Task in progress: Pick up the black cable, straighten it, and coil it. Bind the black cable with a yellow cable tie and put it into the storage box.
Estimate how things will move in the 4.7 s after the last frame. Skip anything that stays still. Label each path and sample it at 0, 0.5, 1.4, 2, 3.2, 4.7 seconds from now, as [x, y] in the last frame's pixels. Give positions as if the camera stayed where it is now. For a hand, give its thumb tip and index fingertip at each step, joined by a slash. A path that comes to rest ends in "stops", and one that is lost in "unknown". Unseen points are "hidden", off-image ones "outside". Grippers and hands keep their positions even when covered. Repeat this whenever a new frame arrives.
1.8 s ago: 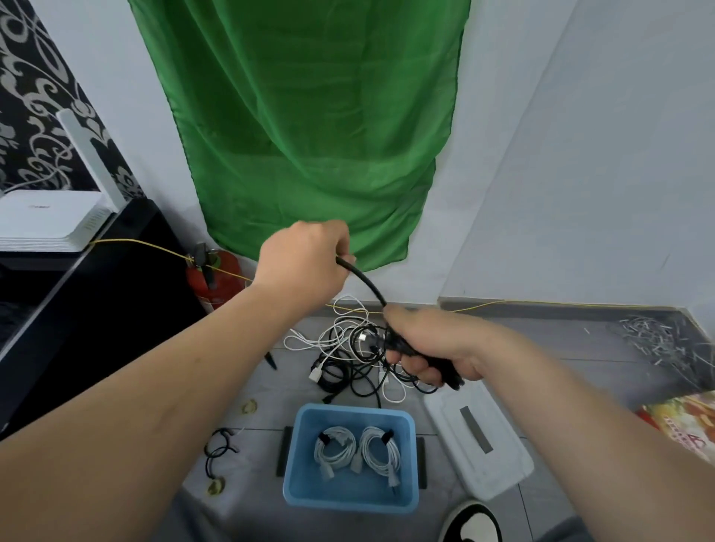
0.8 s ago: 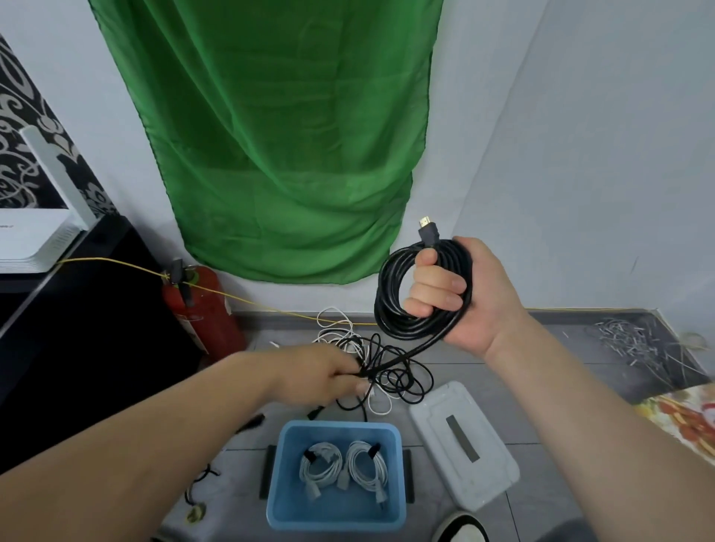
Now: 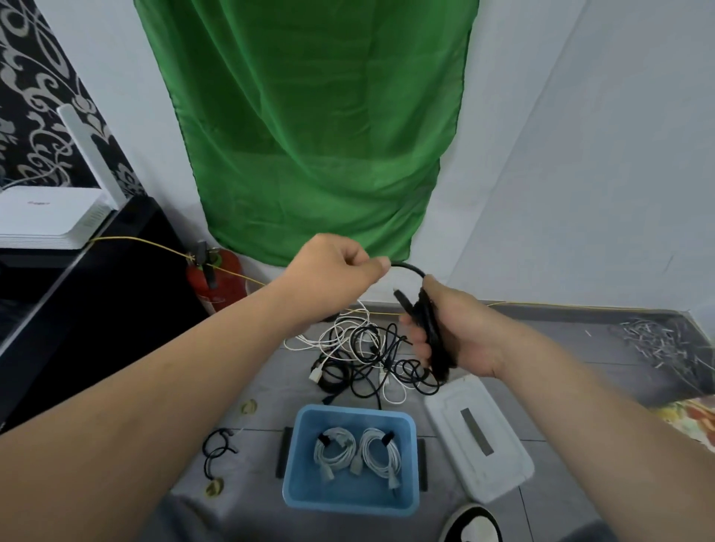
thick black HDMI cable: [431, 330] [442, 284] [428, 313] [408, 304] [340, 301] [262, 392]
left hand: [386, 259]/[363, 280] [421, 322]/[418, 357] [368, 327]/[374, 299] [369, 242]/[410, 276] [291, 273]/[327, 292] [240, 480]/[238, 485]
right hand: [425, 277]/[402, 322] [472, 247]/[432, 258] [432, 253]/[433, 294] [418, 251]/[417, 283] [352, 254]/[341, 289] [259, 356]/[267, 373]

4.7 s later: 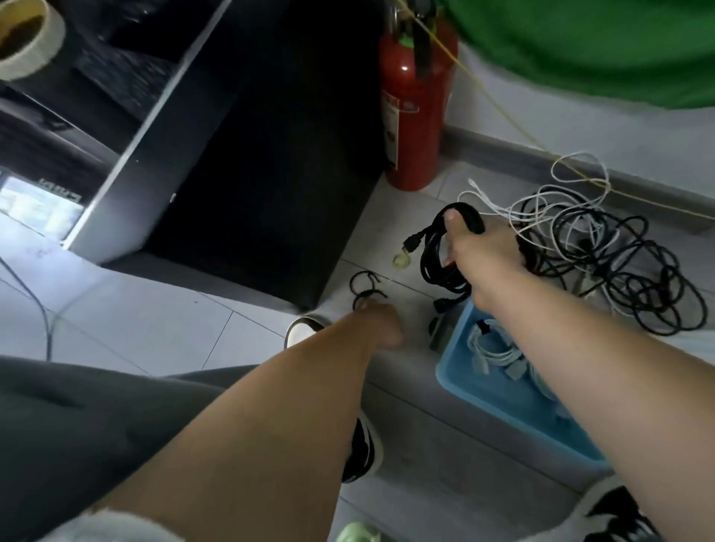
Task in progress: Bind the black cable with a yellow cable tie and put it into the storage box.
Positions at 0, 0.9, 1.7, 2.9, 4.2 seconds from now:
thick black HDMI cable: [447, 255] [447, 274] [494, 291] outside outside
black cable tie: hidden hidden [443, 333] [475, 349] [475, 349]
left hand: [387, 333]/[381, 334] [384, 343]/[385, 324] [437, 346]/[428, 355] outside outside
right hand: [458, 205]/[459, 232] [453, 230]/[455, 254] [498, 248]/[497, 274] outside outside

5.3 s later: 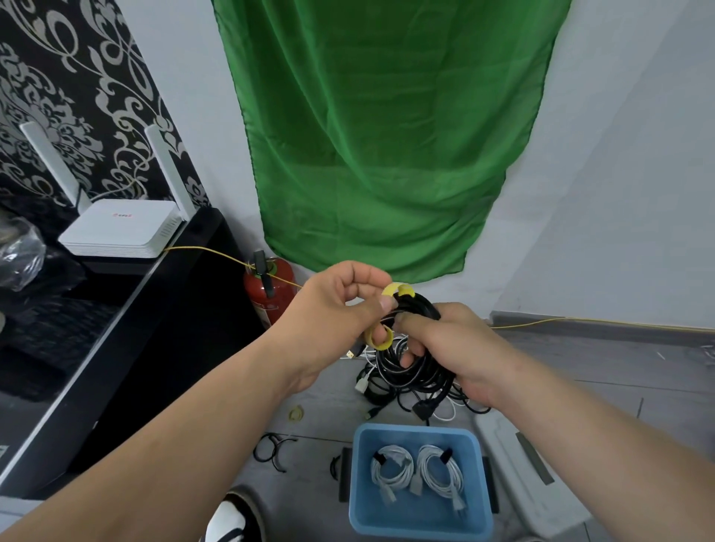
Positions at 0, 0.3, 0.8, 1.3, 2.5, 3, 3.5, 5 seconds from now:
yellow cable tie: [389, 307] [390, 310] [399, 321] [399, 312] [391, 311] [399, 317] [404, 318] [391, 305]
left hand: [388, 302]/[386, 287] [391, 308]/[399, 285] [398, 312]/[419, 279] [397, 315]/[412, 273] [397, 329]/[403, 290] [405, 336]/[413, 301] [406, 339]/[404, 318] [403, 329]/[402, 294]
right hand: [394, 321]/[406, 336] [385, 320]/[388, 344] [402, 275]/[414, 333] [407, 280]/[413, 335] [401, 299]/[390, 312] [403, 304]/[400, 306] [414, 293]/[412, 300] [396, 301]/[391, 304]

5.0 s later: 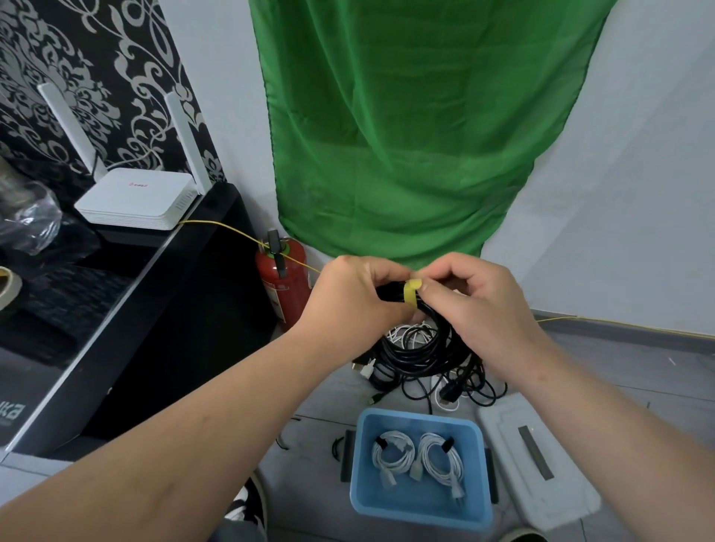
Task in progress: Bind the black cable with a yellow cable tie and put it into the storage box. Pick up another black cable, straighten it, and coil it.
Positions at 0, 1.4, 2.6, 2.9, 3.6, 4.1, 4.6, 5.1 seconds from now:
thick black HDMI cable: [418, 335] [413, 443] [402, 466] [398, 473] [393, 462] stops
yellow cable tie: [411, 291] hidden hidden hidden [371, 448] stops
thin black cable with ferrite bead: hidden [447, 358] [447, 358] [447, 358] [447, 358] [438, 357] [445, 358] [456, 346]
left hand: [422, 316]/[422, 281] [393, 427]/[385, 424] [392, 454]/[392, 446] [398, 430]/[400, 427] [394, 381]/[394, 378] [390, 366]/[387, 371] [408, 378]/[405, 381] [433, 332]/[433, 322]
right hand: [417, 287]/[412, 290] [416, 421]/[425, 425] [420, 464]/[418, 460] [433, 423]/[428, 430] [426, 354]/[422, 357] [442, 352]/[448, 348] [446, 356]/[445, 356] [477, 306]/[486, 301]

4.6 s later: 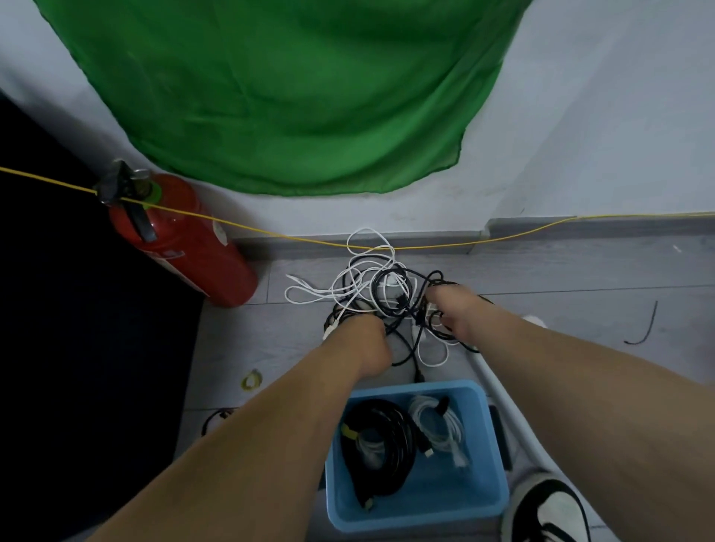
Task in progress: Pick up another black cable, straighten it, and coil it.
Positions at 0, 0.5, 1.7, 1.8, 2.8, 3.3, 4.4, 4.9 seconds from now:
thin black cable with ferrite bead: [425, 300] [442, 293] outside outside [462, 194] [431, 128] [423, 192] [382, 149]
left hand: [381, 343]/[378, 345] [407, 291]/[404, 271] unknown
right hand: [426, 298]/[425, 298] [469, 231]/[484, 221] outside/[514, 85] outside/[566, 24] [624, 143]/[559, 13] [462, 266]/[450, 310] [459, 151]/[394, 279] [510, 91]/[488, 188]

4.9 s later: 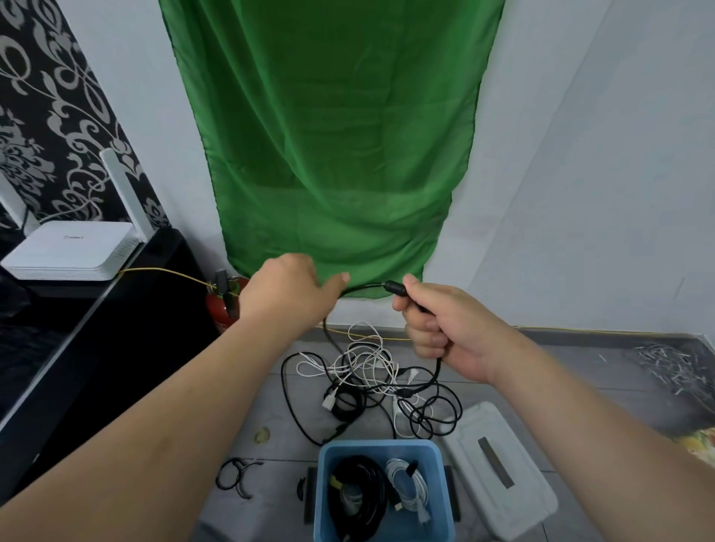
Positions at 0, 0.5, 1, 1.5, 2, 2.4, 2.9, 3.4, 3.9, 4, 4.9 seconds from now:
thin black cable with ferrite bead: [366, 286] [397, 280] [378, 244] [403, 257] [415, 295] [438, 315] [387, 299] [416, 316] [403, 316] [396, 314] [433, 322]
left hand: [347, 271]/[311, 295] [385, 278]/[383, 289] [329, 250]/[333, 260] [355, 279]/[351, 291] [374, 327]/[356, 345] [400, 344]/[394, 350] [376, 294]/[386, 284] [378, 410]/[380, 404] [413, 326]/[398, 319] [395, 318]/[382, 303] [416, 365]/[410, 365]
right hand: [404, 277]/[397, 306] [416, 271]/[412, 305] [434, 274]/[439, 289] [473, 265]/[476, 274] [463, 258]/[451, 251] [431, 280]/[420, 276] [393, 289]/[405, 323] [441, 261]/[437, 273] [391, 287]/[395, 317] [393, 293]/[394, 322] [426, 280]/[417, 295]

